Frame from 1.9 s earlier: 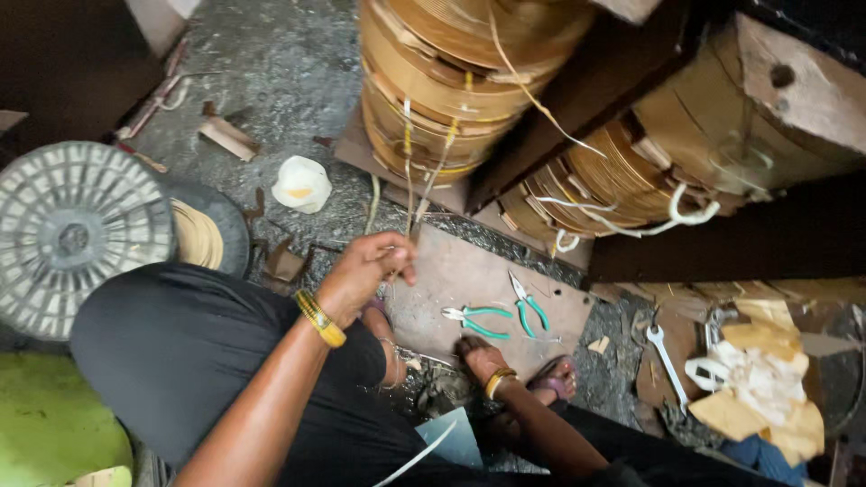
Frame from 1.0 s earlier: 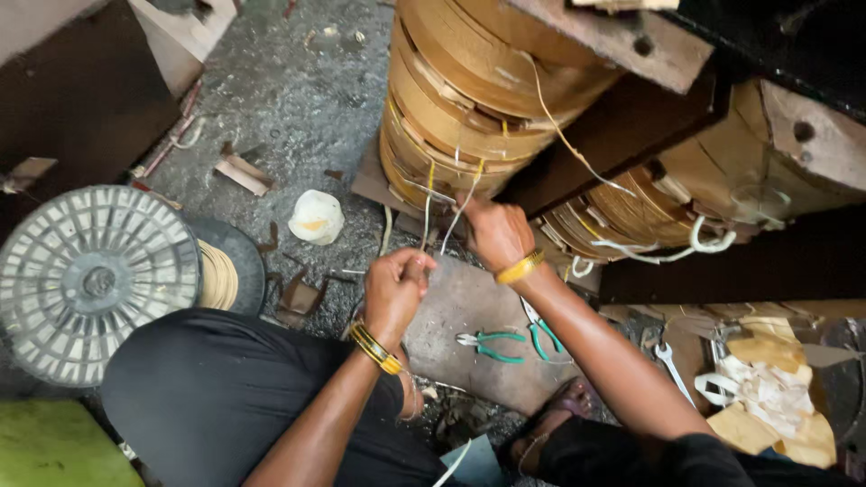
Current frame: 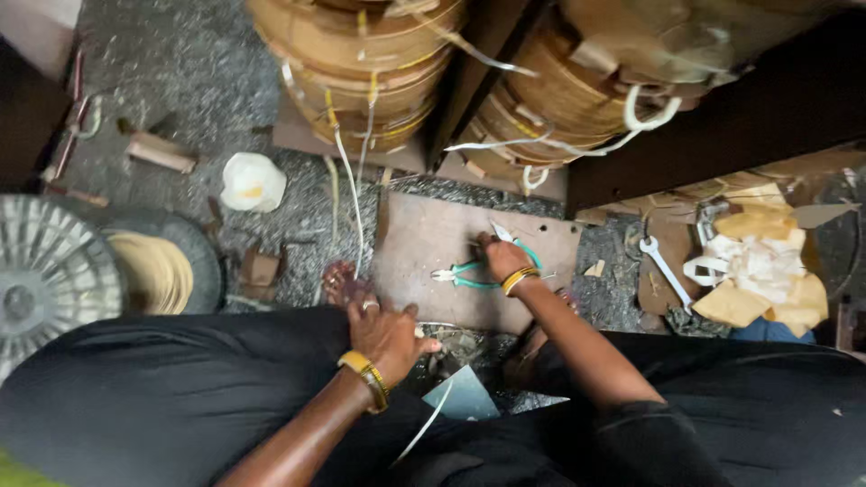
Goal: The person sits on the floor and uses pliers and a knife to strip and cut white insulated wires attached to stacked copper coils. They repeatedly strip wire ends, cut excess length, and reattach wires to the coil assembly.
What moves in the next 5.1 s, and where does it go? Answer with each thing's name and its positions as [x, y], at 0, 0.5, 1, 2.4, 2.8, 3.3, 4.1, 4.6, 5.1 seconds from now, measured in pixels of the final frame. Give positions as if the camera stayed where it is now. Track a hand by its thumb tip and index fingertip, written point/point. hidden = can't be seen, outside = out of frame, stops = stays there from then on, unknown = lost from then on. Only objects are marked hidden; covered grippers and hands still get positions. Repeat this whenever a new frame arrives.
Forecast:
teal-handled cutting pliers: [464, 276] [456, 274] [485, 302] [453, 327] [458, 328] [432, 276] stops
steel knife: [474, 243] [456, 235] stops
long white insulating sleeve: [426, 423] [432, 415] [405, 328] [420, 326] [424, 330] [416, 350] [432, 386] stops
short white sleeve piece: hidden hidden hidden hidden hidden [475, 230] [419, 220] [406, 237] [404, 240]
short wire lead with yellow base: [367, 139] [367, 139] [367, 139] [367, 139] [367, 139] [367, 139] [386, 142] [389, 156] [387, 159]
left hand: [438, 346]/[412, 323] [436, 426]/[429, 406] [438, 265]/[448, 254] [450, 265]/[465, 224] [457, 273]/[473, 230] [452, 278]/[476, 251] [392, 109]/[400, 104] [398, 110]/[401, 105] [399, 110]/[401, 107]
right hand: [487, 245]/[478, 235] [468, 275]/[459, 256] [463, 306]/[458, 302] [444, 348]/[430, 315] [446, 351]/[445, 340] [489, 240]/[471, 223] [407, 205]/[396, 197] [397, 217]/[386, 211] [397, 220]/[385, 214]

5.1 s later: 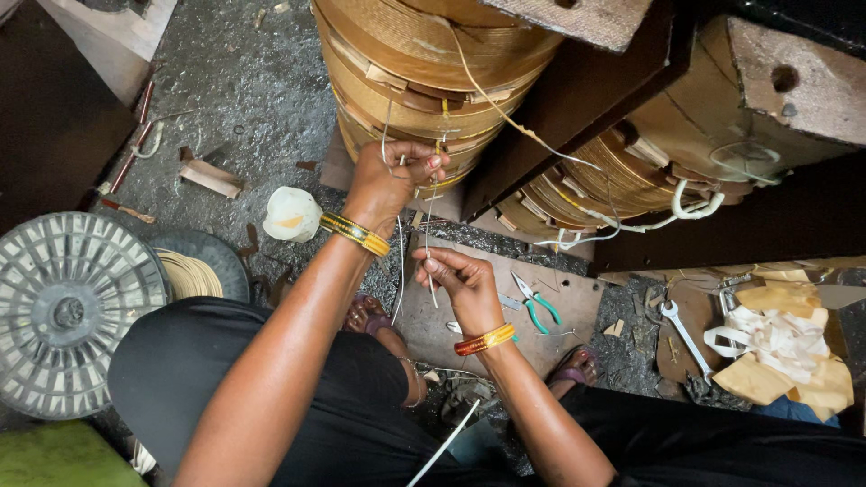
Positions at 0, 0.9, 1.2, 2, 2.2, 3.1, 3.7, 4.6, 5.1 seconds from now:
short white sleeve piece: [432, 284] [425, 214] [421, 207] [421, 205] [423, 194] [430, 182] [430, 158] [443, 158] [443, 158]
short white sleeve piece: hidden hidden hidden hidden hidden hidden hidden [431, 276] [404, 345]
short wire lead with yellow base: [430, 210] [432, 171] [428, 165] [428, 165] [428, 165] [433, 167] [430, 176] [439, 193] [439, 193]
long wire lead with yellow base: [402, 257] [402, 257] [402, 257] [402, 257] [402, 257] [402, 257] [402, 257] [395, 199] [409, 248]
left hand: [441, 162]/[443, 158] [429, 158]/[436, 161] [428, 162]/[438, 167] [431, 169]/[439, 174] [434, 166]/[422, 173] [430, 172]/[444, 175] [433, 179]/[439, 184] [425, 228]/[405, 212] [412, 249]/[413, 248]
right hand: [427, 264]/[416, 256] [432, 185]/[422, 184] [429, 175]/[417, 182] [424, 184]/[409, 189] [417, 198]/[413, 197] [429, 201]/[417, 205] [427, 213]/[418, 224] [447, 262]/[439, 258] [411, 324]/[408, 319]

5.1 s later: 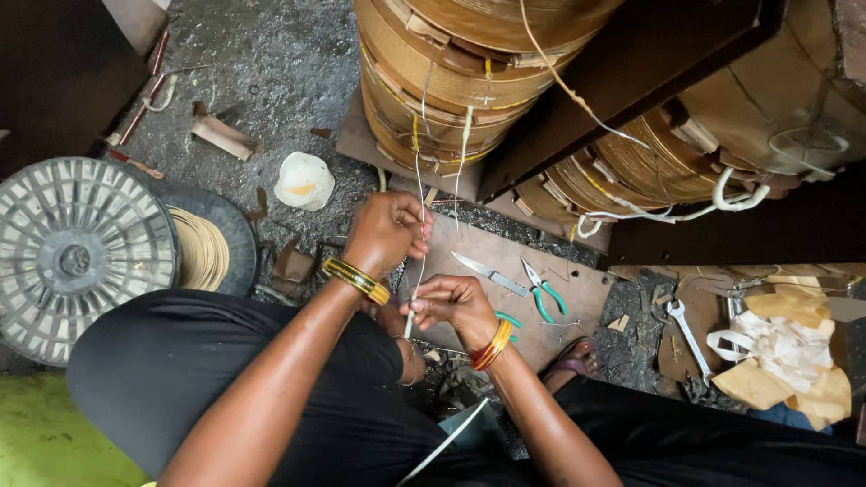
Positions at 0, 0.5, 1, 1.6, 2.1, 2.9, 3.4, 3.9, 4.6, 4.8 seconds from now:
short white sleeve piece: [409, 322] [404, 325] [417, 283] [421, 200] [423, 178] [426, 177] [426, 181] [426, 175] stops
left hand: [424, 226]/[425, 225] [422, 224]/[425, 224] [427, 216]/[424, 214] [417, 144]/[420, 143] [418, 154]/[425, 152] [426, 146]/[431, 160] [425, 156]/[442, 161] [430, 146]/[428, 158] [425, 158]/[431, 159] [418, 153]/[431, 158]
right hand: [417, 302]/[414, 297] [415, 306]/[411, 302] [426, 266]/[416, 258] [423, 180]/[417, 180] [424, 165]/[413, 173] [425, 173]/[416, 180] [427, 169]/[417, 179] [426, 181]/[418, 184] [425, 212]/[419, 224] [419, 211]/[411, 223]

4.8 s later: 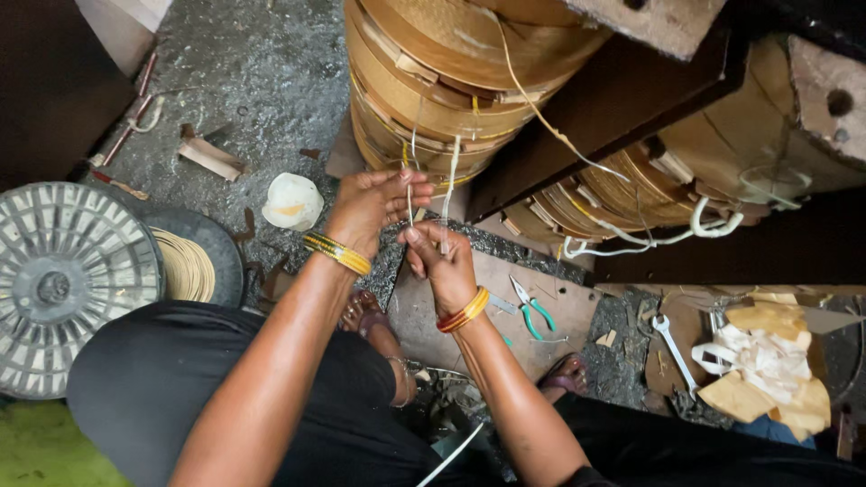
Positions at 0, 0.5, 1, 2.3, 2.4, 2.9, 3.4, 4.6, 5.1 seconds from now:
short white sleeve piece: [409, 198] [405, 202] [401, 201] [395, 198] [396, 195] [389, 190] [389, 193] [382, 162] [391, 160]
long wire lead with yellow base: [411, 233] [409, 231] [406, 229] [400, 228] [400, 229] [393, 227] [392, 225] [388, 222] [400, 220]
left hand: [407, 174]/[419, 179] [407, 184]/[421, 193] [404, 170]/[419, 185] [395, 170]/[402, 171] [396, 166]/[408, 169] [385, 159]/[401, 170] [391, 171]/[405, 177] [372, 158]/[383, 155] [384, 166]/[392, 164]
right hand: [408, 232]/[400, 243] [406, 235]/[398, 245] [402, 234]/[395, 244] [398, 237]/[392, 241] [396, 236]/[390, 243] [394, 237]/[388, 244] [391, 234]/[384, 235] [387, 234]/[379, 240] [398, 231]/[390, 236]

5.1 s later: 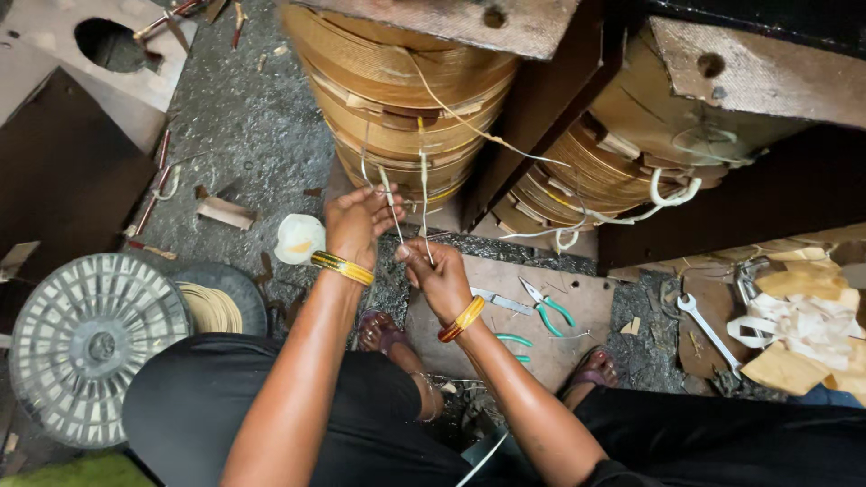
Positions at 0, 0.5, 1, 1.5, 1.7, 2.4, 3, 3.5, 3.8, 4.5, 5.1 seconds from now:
short wire lead with yellow base: [425, 207] [425, 207] [426, 200] [424, 193] [422, 192] [414, 186] stops
long wire lead with yellow base: [402, 241] [406, 250] [412, 255] [410, 252] [408, 248] [420, 199] stops
left hand: [380, 193]/[388, 189] [366, 210]/[388, 189] [423, 193]/[422, 192] [423, 180]/[418, 176] [408, 184]/[406, 178] [402, 189]/[412, 178] [413, 183]/[420, 175] stops
right hand: [401, 251]/[394, 257] [445, 230]/[441, 211] [428, 214]/[426, 210] [425, 215]/[421, 210] [426, 201]/[422, 198] [423, 194]/[414, 193] [430, 196]/[417, 199] [419, 195]/[423, 195] [430, 187]/[415, 199] [426, 188]/[426, 191] [418, 196]/[427, 193]

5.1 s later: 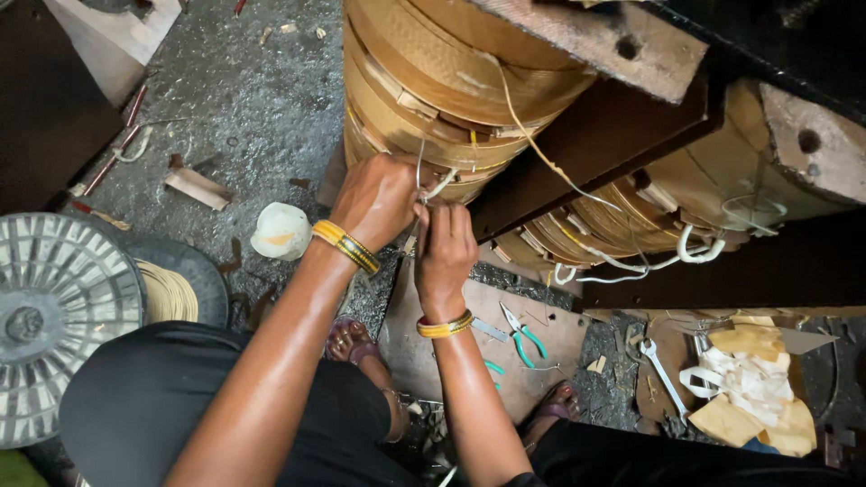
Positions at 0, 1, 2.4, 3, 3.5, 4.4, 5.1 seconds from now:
teal-handled cutting pliers: [487, 372] [487, 372] [487, 372] [448, 367] [393, 257] [405, 269] [437, 356]
short white sleeve piece: [441, 184] [440, 184] [419, 179] [429, 181] [432, 182] [435, 184] [426, 173]
short wire lead with yellow base: [428, 198] [426, 196] [408, 192] [415, 194] [421, 194] [423, 197] [419, 181]
long wire lead with yellow base: [419, 203] [417, 202] [411, 205] [412, 206] [419, 210] [419, 207] [368, 166]
left hand: [415, 194]/[421, 188] [417, 196]/[417, 193] [390, 196]/[408, 181] [395, 200]/[413, 190] [412, 196]/[422, 185] [406, 200]/[419, 189] [414, 186]/[413, 180]
right hand: [419, 207]/[429, 205] [408, 213]/[400, 214] [409, 201]/[387, 213] [458, 386]/[460, 360] [367, 272]/[366, 261] [384, 271]/[379, 295] [443, 374]/[443, 353]

